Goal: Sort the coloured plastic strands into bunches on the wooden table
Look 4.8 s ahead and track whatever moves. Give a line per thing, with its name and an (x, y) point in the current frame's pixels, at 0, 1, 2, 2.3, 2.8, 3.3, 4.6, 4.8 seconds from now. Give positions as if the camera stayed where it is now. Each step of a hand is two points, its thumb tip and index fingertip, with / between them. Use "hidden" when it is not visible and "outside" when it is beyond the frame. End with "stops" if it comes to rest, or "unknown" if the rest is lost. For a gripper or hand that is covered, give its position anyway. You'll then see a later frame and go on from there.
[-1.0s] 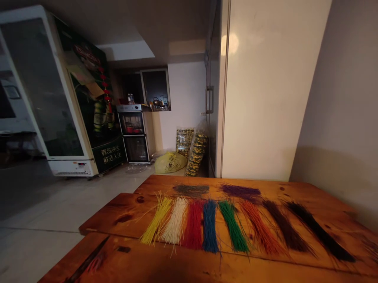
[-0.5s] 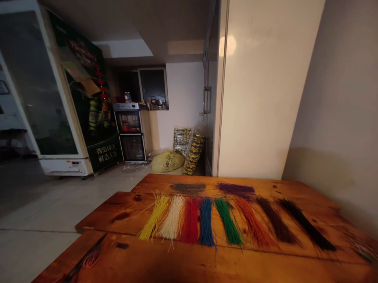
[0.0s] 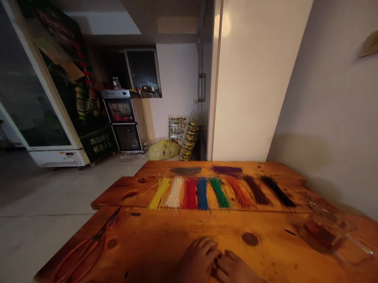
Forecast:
right hand: outside/(213, 279) outside/(216, 282) outside/(216, 281) outside/(217, 282) stops

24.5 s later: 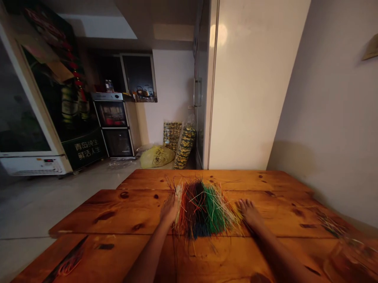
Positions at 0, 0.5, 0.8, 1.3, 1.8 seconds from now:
left hand: (177, 197)/(178, 198) (179, 197)/(179, 193) (198, 200)/(191, 192) (201, 202)/(195, 192) (158, 204)/(166, 195)

